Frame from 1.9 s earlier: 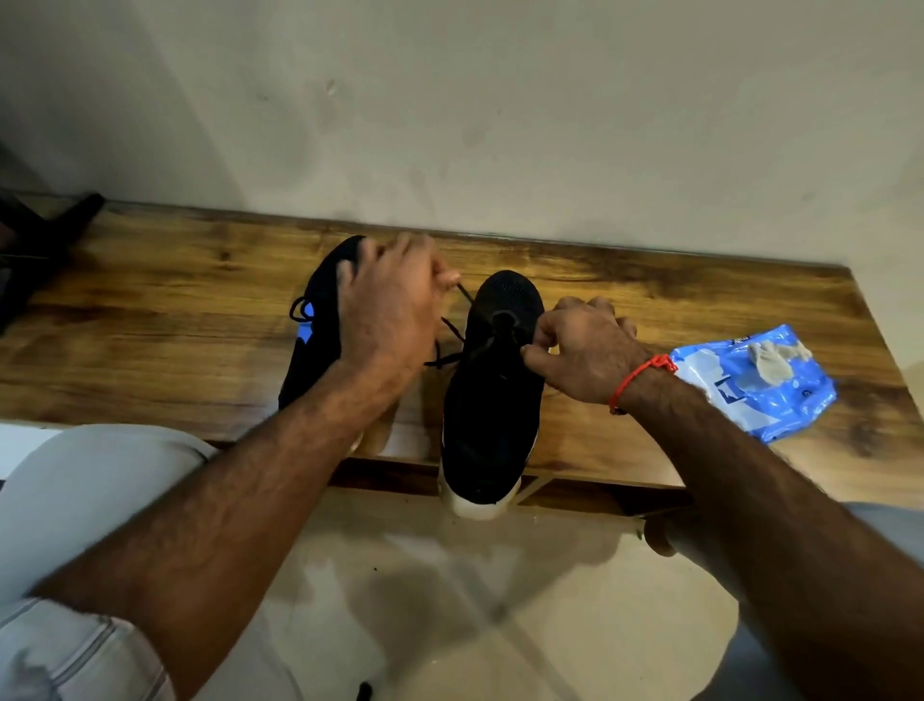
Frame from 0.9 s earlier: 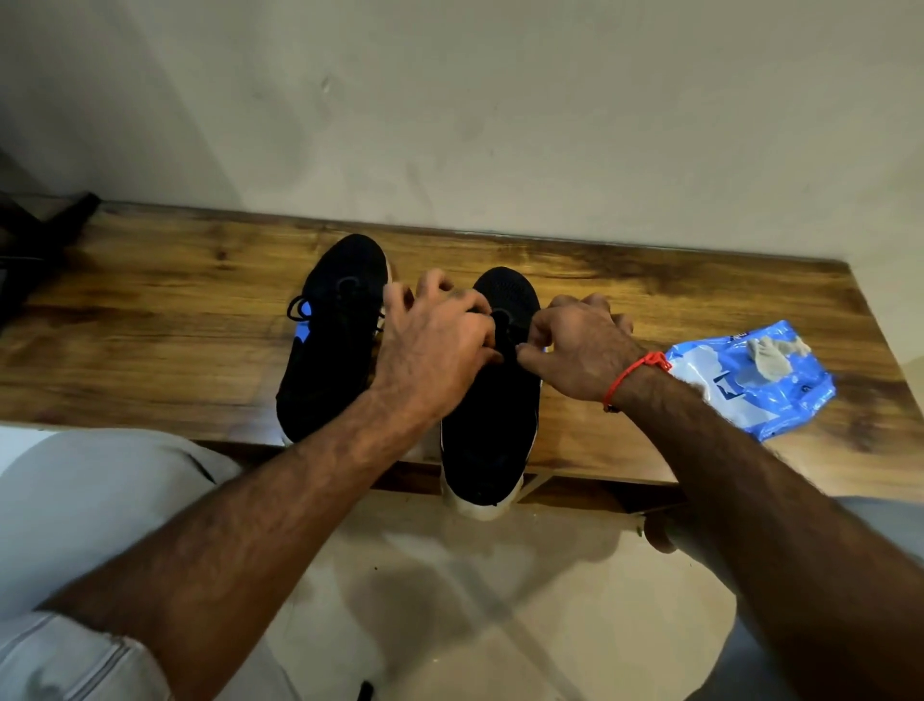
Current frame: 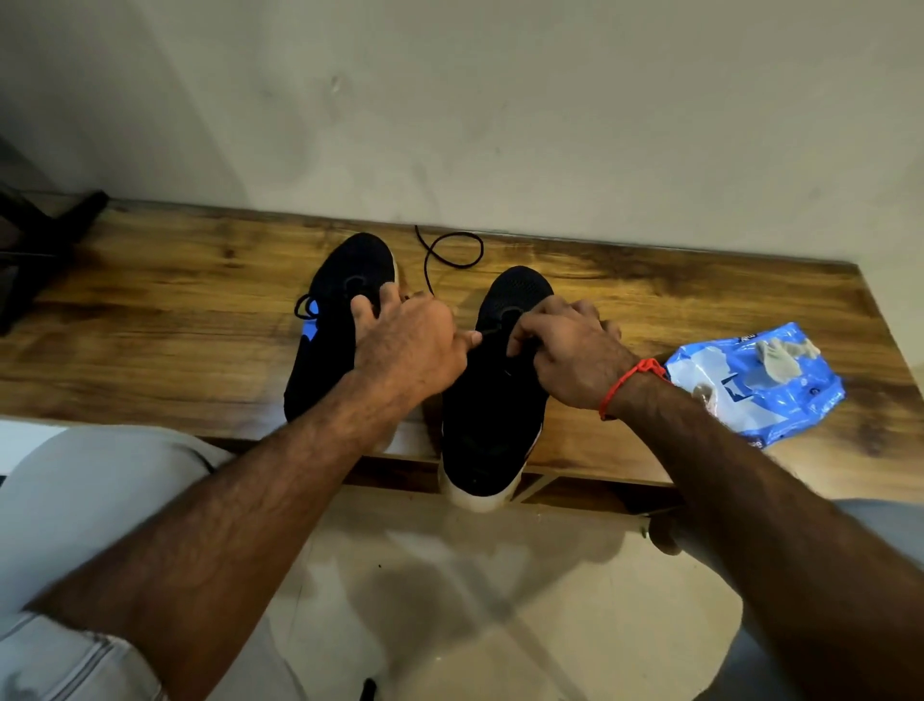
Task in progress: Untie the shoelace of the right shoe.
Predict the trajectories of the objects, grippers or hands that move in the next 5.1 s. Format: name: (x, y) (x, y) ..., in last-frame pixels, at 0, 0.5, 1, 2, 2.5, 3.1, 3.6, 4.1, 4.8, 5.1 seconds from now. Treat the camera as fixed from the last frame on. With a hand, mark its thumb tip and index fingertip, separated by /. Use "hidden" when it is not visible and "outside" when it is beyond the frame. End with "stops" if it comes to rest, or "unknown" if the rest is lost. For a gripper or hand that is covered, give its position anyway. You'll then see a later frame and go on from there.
black shoelace: (492, 341) (522, 327) (498, 340) (500, 340) (546, 343) (507, 338) (506, 345) (511, 336) (492, 331) (505, 336)
left hand: (480, 329)/(444, 344) (492, 335)/(473, 339) (488, 337)/(475, 346) (484, 337)/(470, 347) (474, 340)/(462, 344) (461, 346)/(489, 312) (493, 353)/(504, 335) (505, 340)/(512, 319) (488, 295)/(473, 288) (499, 335)/(500, 306)
right hand: (541, 355)/(506, 350) (546, 289)/(554, 304) (495, 350)/(506, 346) (493, 364)/(506, 324) (623, 250)/(642, 260) (536, 355)/(550, 354) (510, 355)/(525, 363) (514, 341)/(529, 353) (521, 343)/(536, 358) (517, 345)/(529, 359)

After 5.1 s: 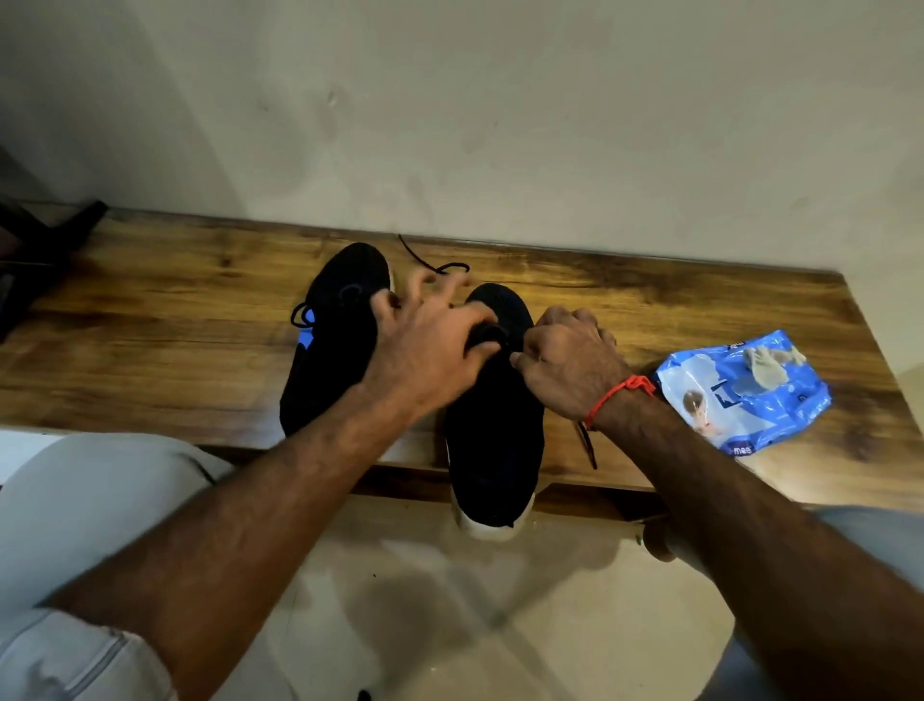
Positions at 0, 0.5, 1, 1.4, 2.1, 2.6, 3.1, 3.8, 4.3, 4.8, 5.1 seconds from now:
black shoelace: (498, 344) (475, 344) (468, 343) (497, 352) (492, 358) (477, 347) (482, 359) (492, 357) (508, 342) (532, 350) (489, 353)
left hand: (492, 343)/(493, 314) (474, 310)/(472, 271) (448, 305)/(439, 301) (495, 356)/(488, 339) (483, 368)/(467, 374) (488, 361)/(445, 312) (476, 359)/(472, 366) (476, 367)/(471, 365) (481, 362)/(466, 361) (478, 363)/(465, 363) (474, 368)/(464, 364)
right hand: (510, 352)/(522, 366) (513, 351)/(528, 369) (515, 347)/(531, 366) (511, 350)/(526, 369) (510, 353)/(521, 370) (502, 355)/(522, 364) (484, 370)/(491, 371) (492, 376)/(502, 357) (534, 335)/(535, 314) (583, 289)/(584, 293) (483, 361)/(496, 352)

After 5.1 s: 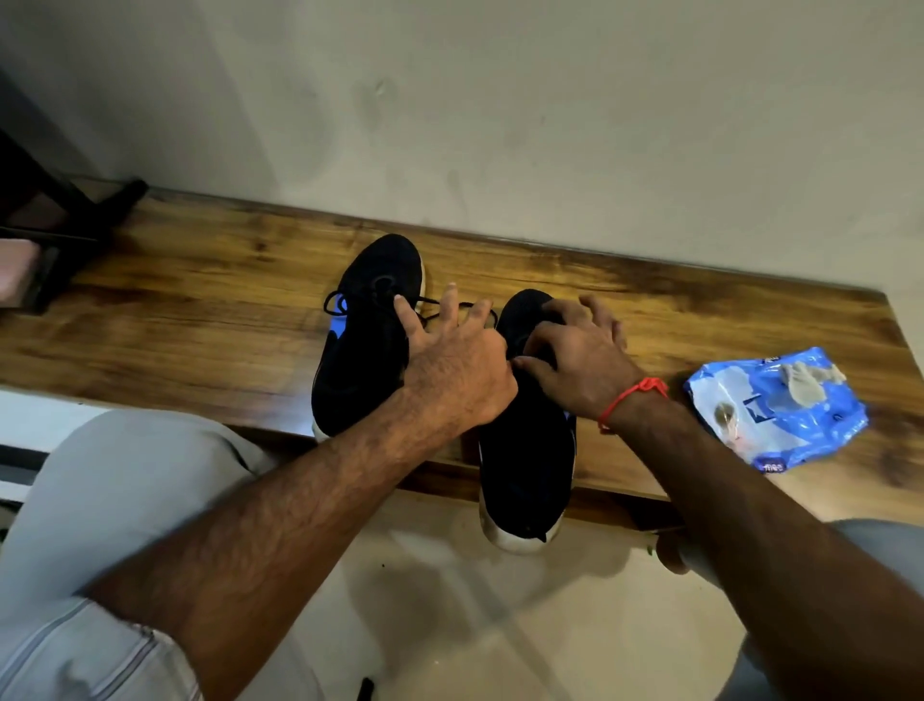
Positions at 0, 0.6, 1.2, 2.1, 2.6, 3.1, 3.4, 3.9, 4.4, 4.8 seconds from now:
black shoelace: (521, 353) (567, 357) (529, 350) (533, 354) (493, 336) (531, 359) (478, 323) (486, 327) (483, 334) (520, 353)
left hand: (505, 367)/(494, 362) (499, 365)/(488, 357) (499, 362)/(487, 327) (528, 334)/(512, 330) (487, 285)/(476, 278) (527, 369)/(520, 354) (426, 239)/(419, 228) (462, 272)/(449, 260) (477, 304)/(476, 283) (537, 362)/(493, 328)
right hand: (515, 360)/(527, 352) (632, 289)/(645, 272) (555, 355)/(560, 366) (567, 362)/(569, 377) (577, 364)/(581, 379) (560, 370)/(567, 383) (564, 365)/(574, 382) (563, 362)/(569, 376) (563, 364)/(568, 381) (545, 361)/(559, 362)

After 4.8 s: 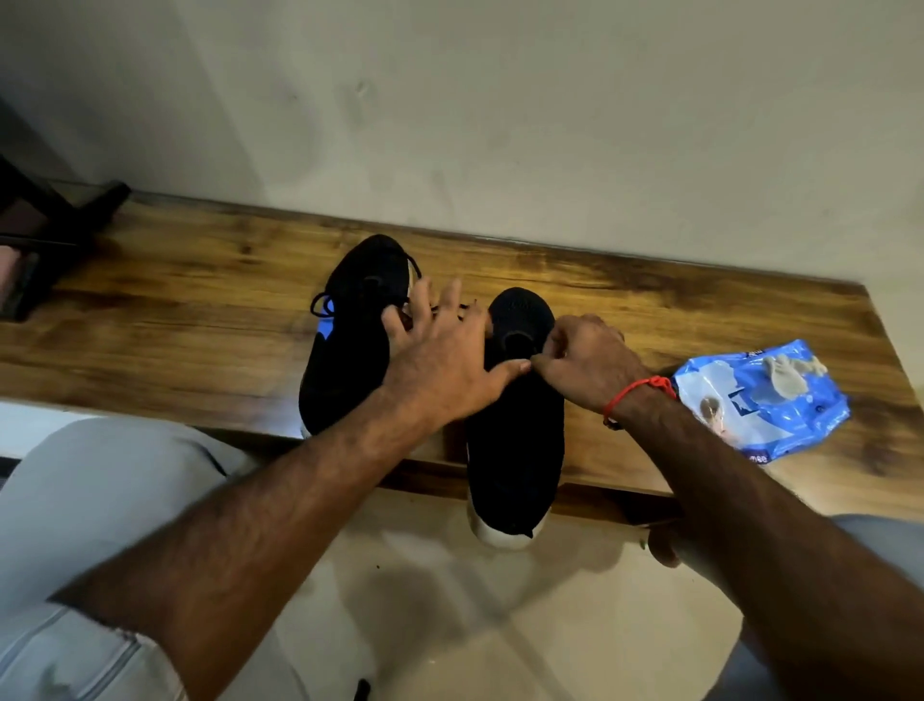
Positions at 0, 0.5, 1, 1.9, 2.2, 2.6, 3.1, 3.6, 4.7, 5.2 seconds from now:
black shoelace: (508, 351) (511, 352) (539, 350) (508, 358) (557, 352) (512, 354) (514, 344) (563, 317) (522, 346) (518, 339)
left hand: (525, 360)/(481, 326) (498, 340)/(493, 344) (497, 349)/(478, 354) (499, 349)/(480, 351) (497, 348)/(475, 355) (499, 350)/(478, 360) (493, 343)/(470, 354) (490, 342)/(468, 359) (485, 339)/(479, 336) (500, 329)/(495, 334)
right hand: (533, 358)/(546, 360) (524, 369)/(524, 333) (573, 337)/(564, 310) (506, 366)/(515, 356) (609, 300)/(613, 288) (518, 356)/(523, 322) (529, 358)/(520, 321) (580, 300)/(609, 267) (541, 360)/(543, 340) (535, 357)/(541, 354)

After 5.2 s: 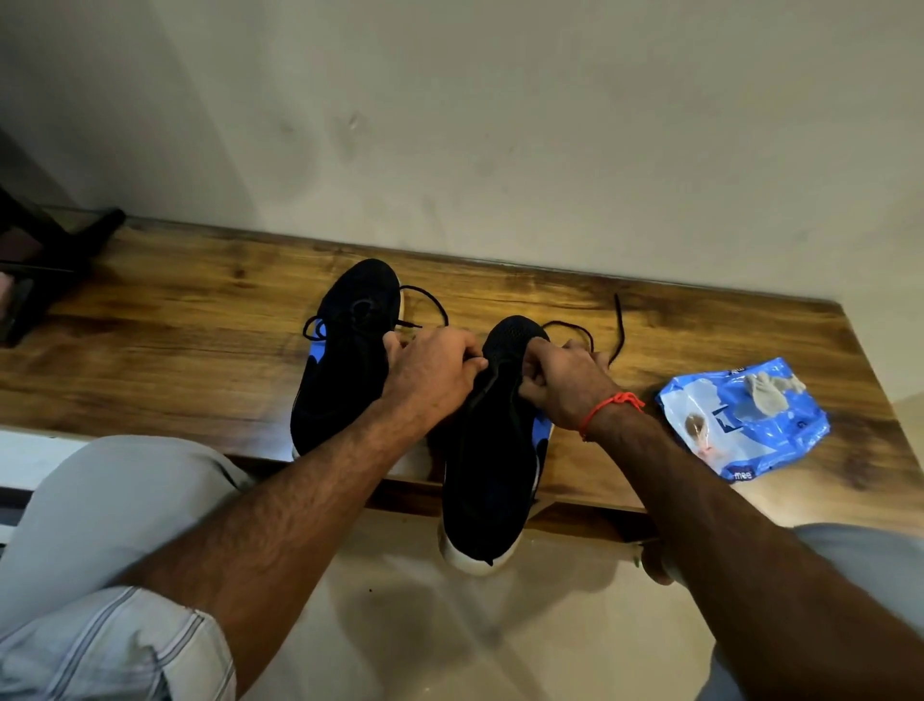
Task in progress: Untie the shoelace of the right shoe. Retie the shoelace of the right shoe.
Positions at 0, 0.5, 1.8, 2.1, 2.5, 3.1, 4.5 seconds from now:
black sneaker with white sole: (495, 445) (521, 349) stops
black shoelace: (505, 361) (525, 351) (553, 163) (578, 82) outside (452, 179) (543, 168)
left hand: (488, 352)/(483, 356) (492, 272)/(490, 285) outside outside unknown
right hand: (522, 379)/(529, 375) (570, 295)/(575, 302) outside outside outside (606, 103)/(582, 89) outside

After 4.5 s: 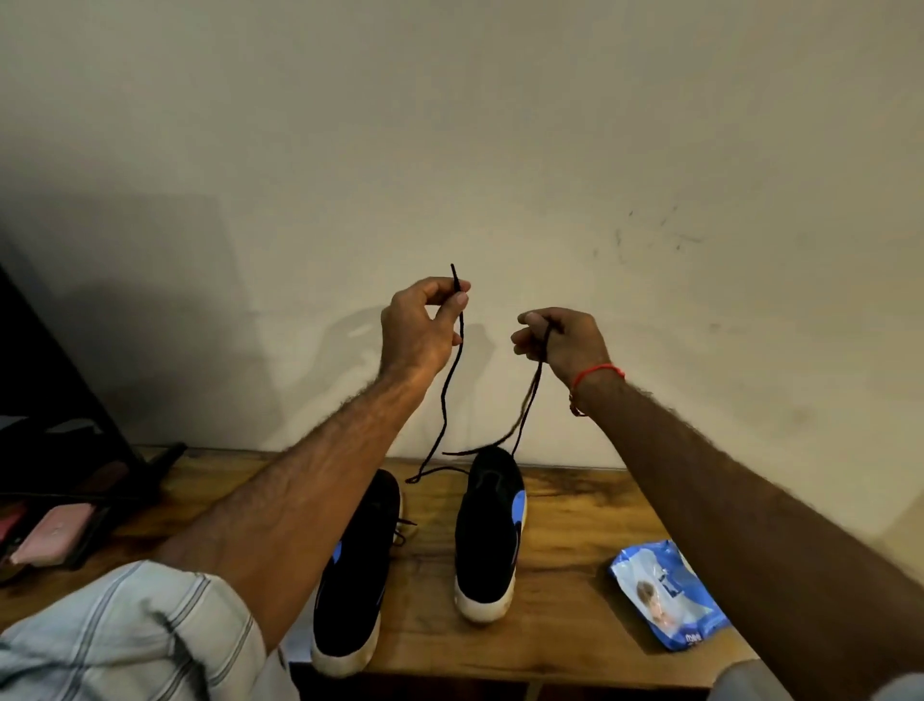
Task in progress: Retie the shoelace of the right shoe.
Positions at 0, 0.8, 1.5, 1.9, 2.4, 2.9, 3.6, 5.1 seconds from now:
black sneaker with white sole: (489, 535) (489, 535) (489, 535) (489, 535) (489, 535) (488, 540) (479, 594) (476, 591)
black shoelace: (484, 426) (507, 316) (518, 296) (512, 305) (518, 517) (483, 522) (469, 537) (482, 507)
left hand: (458, 294)/(464, 283) (490, 109)/(491, 115) (535, 89)/(521, 92) (512, 107)/(510, 101) (443, 451)/(461, 457) (467, 522)/(462, 527) (457, 527)/(449, 525) (424, 396)/(438, 391)
right hand: (534, 323)/(520, 328) (563, 120)/(536, 128) (545, 91)/(542, 91) (546, 127)/(538, 132) (530, 439)/(521, 437) (492, 528)/(499, 520) (491, 538)/(482, 529) (513, 395)/(511, 386)

